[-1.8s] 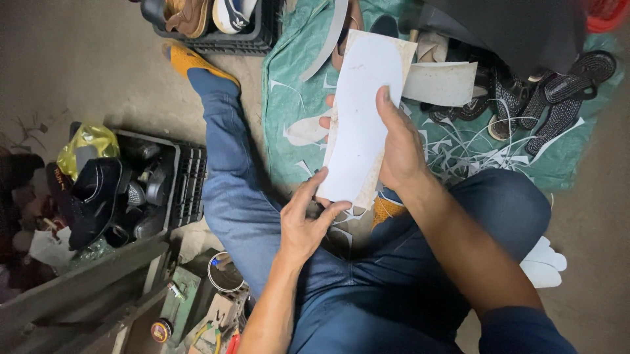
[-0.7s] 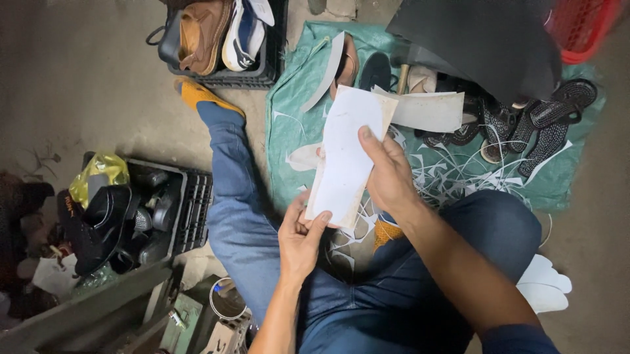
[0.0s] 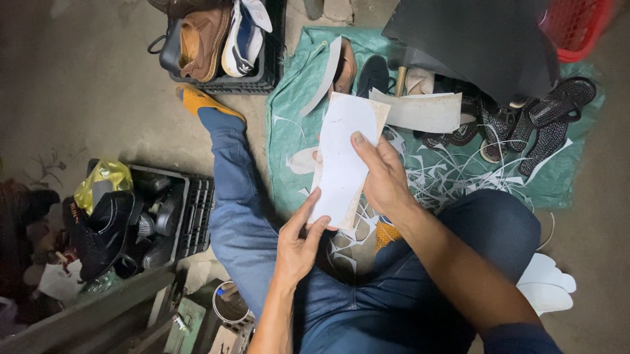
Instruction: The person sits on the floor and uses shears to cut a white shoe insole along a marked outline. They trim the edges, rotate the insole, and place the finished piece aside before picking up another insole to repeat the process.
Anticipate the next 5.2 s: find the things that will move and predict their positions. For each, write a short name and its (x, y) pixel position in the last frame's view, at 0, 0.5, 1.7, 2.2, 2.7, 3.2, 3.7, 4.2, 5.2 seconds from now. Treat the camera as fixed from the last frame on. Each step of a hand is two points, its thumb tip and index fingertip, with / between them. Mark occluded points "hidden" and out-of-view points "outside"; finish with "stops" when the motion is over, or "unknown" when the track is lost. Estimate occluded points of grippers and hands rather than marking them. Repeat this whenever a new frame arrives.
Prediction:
white insole template: (344, 160) (345, 158) (339, 159) (260, 207) (315, 212) (297, 248) (326, 235) (277, 205) (314, 216)
beige rectangular insole sheet: (349, 161) (350, 161) (345, 163) (345, 171) (327, 202) (339, 183) (336, 157) (325, 142) (312, 167)
left hand: (326, 219)/(317, 191) (328, 222)/(319, 194) (344, 224)/(318, 192) (205, 228)/(196, 221) (286, 179)/(283, 164) (282, 221)/(286, 221) (315, 214)/(317, 221) (311, 210)/(313, 212) (286, 188)/(283, 180)
right hand: (352, 130)/(340, 129) (351, 133)/(341, 123) (346, 131)/(326, 125) (372, 119)/(329, 122) (318, 162)/(296, 166) (340, 144)/(338, 117) (353, 131)/(352, 125) (332, 149)/(348, 113) (329, 172)/(313, 159)

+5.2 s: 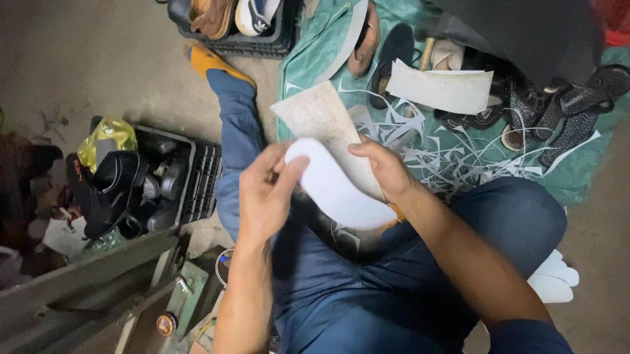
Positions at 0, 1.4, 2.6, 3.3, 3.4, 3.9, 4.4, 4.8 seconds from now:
white insole template: (335, 192) (349, 126) (370, 108) (365, 115) (362, 119) (354, 129) (348, 154) (359, 142)
beige rectangular insole sheet: (333, 140) (349, 122) (374, 108) (368, 117) (366, 119) (358, 130) (352, 154) (361, 141)
left hand: (307, 160)/(304, 151) (364, 205)/(347, 170) (352, 195)/(328, 162) (335, 193)/(318, 156) (335, 194)/(320, 156) (333, 190)/(317, 161) (321, 187)/(323, 181) (325, 191)/(326, 189)
right hand: (351, 147)/(334, 131) (366, 118)/(342, 109) (365, 120)/(353, 110) (359, 125)/(357, 109) (360, 123)/(357, 108) (351, 132)/(348, 120) (358, 130)/(350, 124) (380, 114)/(369, 101)

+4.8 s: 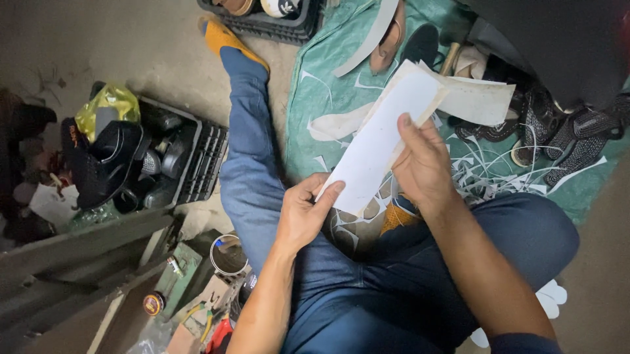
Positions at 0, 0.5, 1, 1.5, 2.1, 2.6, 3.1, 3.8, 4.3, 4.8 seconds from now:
white insole template: (382, 140) (377, 140) (376, 126) (379, 118) (385, 130) (449, 100) (410, 129) (434, 108) (401, 137) (400, 141)
beige rectangular insole sheet: (385, 140) (379, 138) (378, 124) (381, 116) (389, 130) (452, 99) (412, 128) (437, 107) (404, 136) (403, 140)
shears with cloth-wrapped handles: hidden hidden hidden hidden hidden (343, 182) (346, 179) (332, 191) (350, 186) (357, 187)
left hand: (340, 186)/(341, 184) (335, 183)/(337, 178) (332, 169)/(331, 168) (337, 168)/(336, 166) (345, 173)/(344, 172) (324, 175)/(327, 179) (334, 187)/(331, 178) (331, 213)/(328, 197) (347, 226)/(336, 194) (355, 221)/(345, 191)
right hand: (409, 114)/(398, 99) (410, 118)/(399, 98) (383, 125)/(374, 117) (396, 124)/(417, 97) (414, 117)/(414, 94) (465, 89)/(465, 68) (419, 102)/(416, 102) (457, 92)/(452, 69) (421, 114)/(416, 107) (409, 117)/(404, 124)

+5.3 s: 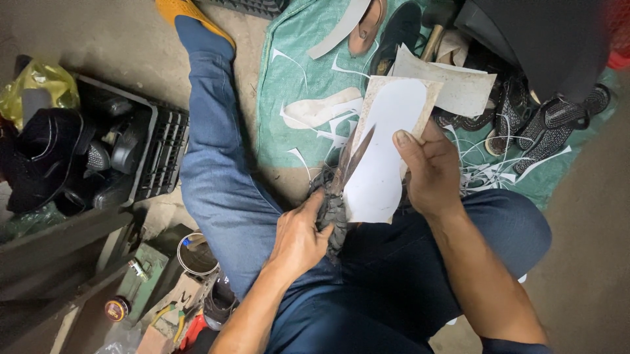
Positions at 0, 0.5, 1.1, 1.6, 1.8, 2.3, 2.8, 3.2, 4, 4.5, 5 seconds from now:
white insole template: (384, 149) (384, 148) (380, 144) (374, 148) (376, 146) (374, 145) (389, 136) (374, 143) (367, 147) (366, 146) (363, 150)
beige rectangular insole sheet: (387, 148) (387, 146) (384, 142) (378, 146) (380, 143) (378, 144) (393, 134) (377, 141) (372, 145) (371, 145) (368, 149)
shears with cloth-wrapped handles: (336, 189) (333, 187) (331, 182) (329, 181) (330, 180) (332, 179) (341, 171) (329, 177) stops
left hand: (330, 226)/(323, 192) (327, 221)/(321, 191) (328, 222)/(319, 196) (329, 220)/(321, 200) (328, 219)/(319, 189) (333, 219)/(320, 187) (339, 217)/(318, 181) (331, 219)/(320, 195) (332, 214)/(320, 187) (331, 207)/(317, 176) (330, 206)/(315, 173)
right hand: (397, 124)/(392, 130) (396, 128)/(389, 128) (394, 127)/(388, 121) (385, 135)/(377, 135) (387, 136)/(379, 129) (389, 138)/(380, 133) (408, 133)/(397, 125) (388, 148)/(377, 143) (381, 148)/(370, 144) (380, 150)/(370, 146) (370, 149)/(362, 152)

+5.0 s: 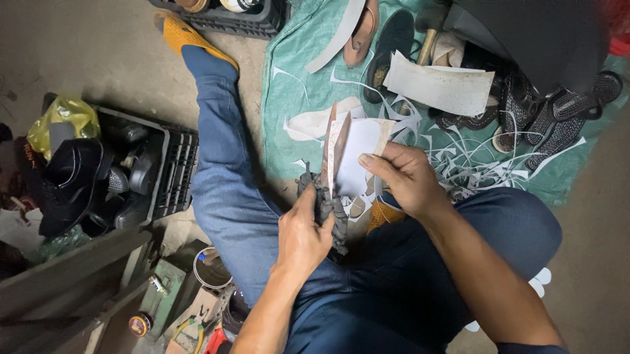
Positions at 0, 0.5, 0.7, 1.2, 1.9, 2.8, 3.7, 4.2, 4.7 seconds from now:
white insole template: (354, 157) (354, 167) (357, 180) (373, 193) (381, 204) (387, 234) (402, 244) stops
beige rectangular insole sheet: (359, 156) (357, 166) (359, 180) (374, 193) (383, 204) (389, 236) (405, 245) stops
shears with cloth-wrapped handles: (326, 183) (323, 183) (322, 185) (319, 187) (314, 202) (307, 228) (309, 235) (312, 235) (316, 232)
left hand: (330, 213)/(314, 183) (326, 212)/(310, 182) (321, 215)/(308, 186) (315, 225)/(304, 194) (303, 237)/(297, 205) (294, 262)/(292, 227) (293, 268)/(292, 235) (293, 266)/(294, 234) (300, 262)/(303, 231)
right hand: (361, 156)/(354, 160) (363, 158)/(354, 162) (362, 161)/(353, 165) (369, 170)/(364, 180) (370, 177)/(369, 185) (371, 213)/(366, 195) (386, 217)/(367, 211) (387, 214)/(370, 216) (380, 214)/(387, 233)

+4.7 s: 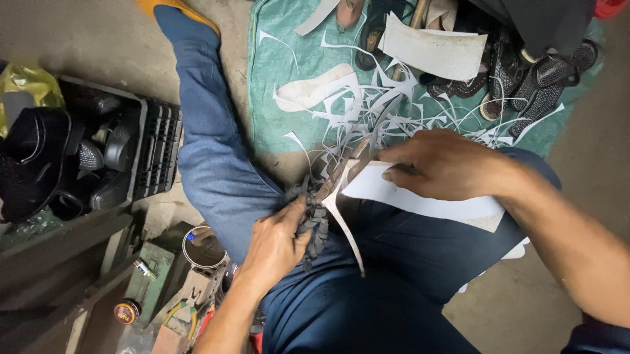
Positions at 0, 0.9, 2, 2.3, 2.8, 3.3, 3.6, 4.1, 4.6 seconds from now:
white insole template: (418, 197) (410, 202) (493, 61) (527, 46) (535, 46) (517, 75) (530, 70) stops
beige rectangular insole sheet: (421, 198) (413, 203) (494, 56) (528, 42) (535, 43) (518, 69) (529, 65) stops
shears with cloth-wrapped handles: (321, 195) (321, 177) (305, 157) (349, 169) (357, 166) (345, 155) (347, 160) stops
left hand: (306, 226)/(307, 194) (350, 195)/(337, 183) (342, 164)/(326, 156) (346, 213)/(345, 190) (355, 210)/(348, 180) (347, 200)/(331, 162) (342, 211)/(330, 168) (343, 215)/(334, 178) (344, 211)/(333, 170)
right hand: (393, 167)/(400, 187) (372, 172)/(385, 185) (398, 104)/(400, 105) (427, 100)/(432, 77) (428, 103)/(433, 92) (413, 127)/(420, 119) (420, 133)/(427, 123) stops

